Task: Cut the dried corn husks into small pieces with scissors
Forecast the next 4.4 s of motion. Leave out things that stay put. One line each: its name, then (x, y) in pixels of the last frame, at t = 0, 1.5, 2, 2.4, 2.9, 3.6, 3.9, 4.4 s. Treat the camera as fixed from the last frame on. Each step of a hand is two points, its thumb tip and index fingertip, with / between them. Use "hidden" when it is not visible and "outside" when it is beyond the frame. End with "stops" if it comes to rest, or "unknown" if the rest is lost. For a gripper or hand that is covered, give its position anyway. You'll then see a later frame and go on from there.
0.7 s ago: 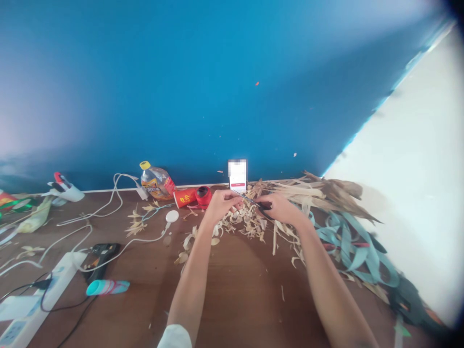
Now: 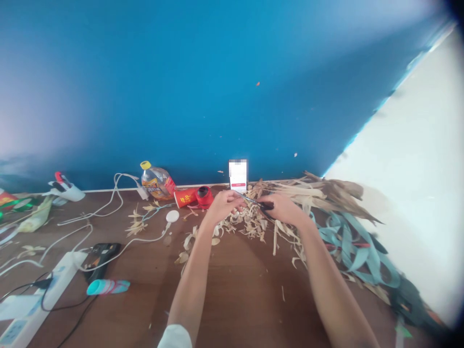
black-handled scissors: (259, 204) (259, 205) (259, 205) (261, 211) (260, 218) (260, 222) (260, 225) (261, 209)
small corn husk piece: (243, 199) (243, 199) (242, 200) (242, 206) (242, 217) (240, 223) (239, 226) (236, 224)
left hand: (244, 200)/(242, 202) (241, 200)/(242, 204) (241, 200)/(239, 205) (243, 208)/(240, 214) (243, 221)/(238, 225) (241, 228)/(233, 230) (240, 232)/(233, 234) (239, 228)/(234, 230)
right hand: (265, 209)/(257, 208) (265, 211)/(258, 212) (266, 211)/(259, 213) (268, 215)/(262, 218) (269, 223)/(267, 228) (269, 226)/(264, 230) (269, 228)/(262, 232) (275, 214)/(264, 214)

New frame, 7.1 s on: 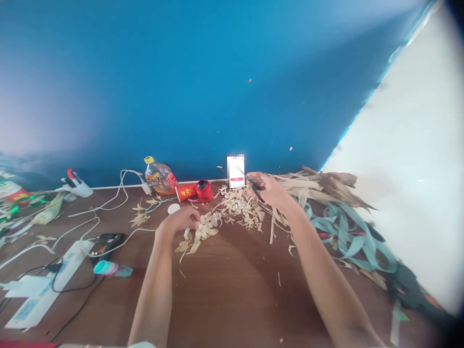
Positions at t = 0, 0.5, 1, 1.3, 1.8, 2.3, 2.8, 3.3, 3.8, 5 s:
black-handled scissors: (252, 184) (264, 174) (267, 177) (256, 178) (246, 175) (250, 174) (249, 175) (252, 171) (255, 169) (242, 179)
small corn husk piece: hidden hidden (239, 192) (243, 187) (245, 185) (243, 186) (245, 183) (248, 178) (249, 179) (227, 169)
left hand: (199, 227)/(200, 223) (227, 205)/(227, 203) (241, 194)/(239, 194) (243, 189)/(242, 190) (245, 189)/(243, 186) (241, 189)/(241, 186) (250, 187)/(247, 189) (248, 179)/(245, 183) (253, 185)/(252, 189) (231, 166)/(228, 170)
right hand: (248, 191)/(247, 176) (261, 186)/(261, 176) (269, 186)/(268, 179) (258, 188)/(254, 181) (246, 186)/(243, 174) (249, 185)/(247, 175) (249, 186)/(246, 174) (250, 182)/(249, 172) (252, 179)/(251, 169) (245, 188)/(240, 181)

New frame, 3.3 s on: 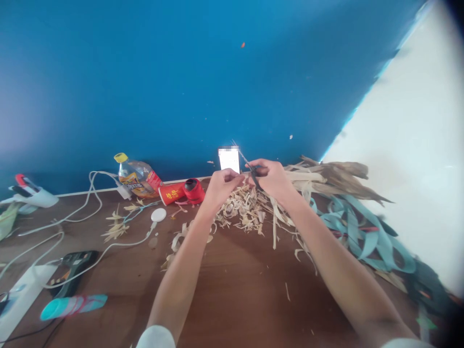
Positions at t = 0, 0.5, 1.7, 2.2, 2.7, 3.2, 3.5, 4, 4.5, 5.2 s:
black-handled scissors: (249, 166) (253, 163) (238, 176) (239, 176) stops
small corn husk piece: (245, 175) (247, 176) (219, 165) (223, 168) (223, 166) stops
left hand: (246, 177)/(242, 181) (253, 184)/(251, 188) (224, 161)/(221, 166) (227, 163)/(225, 169) (227, 163)/(225, 170) (230, 164)/(229, 168) (231, 165)/(231, 169) (232, 166)/(232, 170) (232, 165)/(233, 169) (228, 165)/(229, 168)
right hand: (249, 179)/(246, 167) (251, 176)/(249, 164) (242, 187)/(235, 178) stops

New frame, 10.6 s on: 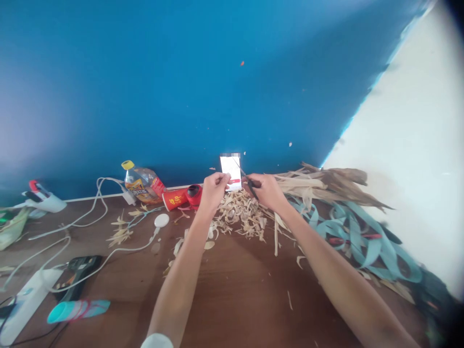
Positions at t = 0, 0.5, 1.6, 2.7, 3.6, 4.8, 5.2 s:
black-handled scissors: (247, 180) (243, 183) (324, 143) (340, 150) (297, 163) (274, 165) (247, 180)
dried corn husk with long splayed leaves: (299, 186) (299, 186) (293, 178) (272, 199) (253, 192) (245, 185) (242, 191)
long pointed corn husk leaf: hidden hidden hidden hidden (257, 155) (267, 149) (217, 147)
left hand: (231, 175)/(232, 181) (231, 176)/(231, 182) (238, 188)/(240, 191) (233, 193)/(242, 185) (253, 189)/(256, 196) (239, 177)/(243, 182) (239, 181)/(242, 187)
right hand: (247, 189)/(243, 189) (245, 192)/(242, 189) (312, 149)/(316, 139) (326, 140)/(324, 138) (280, 159)/(283, 157) (257, 168)/(263, 163) (237, 189)/(240, 185)

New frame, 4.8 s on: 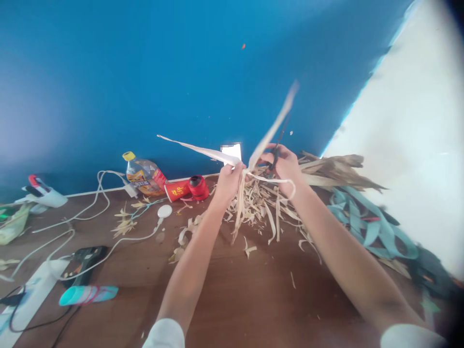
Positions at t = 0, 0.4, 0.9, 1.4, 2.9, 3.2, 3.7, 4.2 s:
black-handled scissors: (277, 150) (250, 165) (251, 167) hidden (260, 183) (264, 180) (263, 166) (265, 170)
dried corn husk with long splayed leaves: (247, 172) (245, 178) (259, 195) hidden (319, 171) stops
long pointed corn husk leaf: (270, 133) (219, 133) (222, 149) (239, 184) (250, 174) (254, 173) (254, 172) (255, 180)
left hand: (242, 163)/(246, 168) (241, 167)/(245, 173) (228, 165)/(233, 176) (255, 199)/(256, 205) (245, 197)/(248, 200) (254, 200)/(254, 195) (258, 198)/(258, 197) (260, 201)/(260, 204)
right hand: (261, 153)/(266, 148) (241, 174)/(243, 171) (258, 175)/(259, 179) unknown

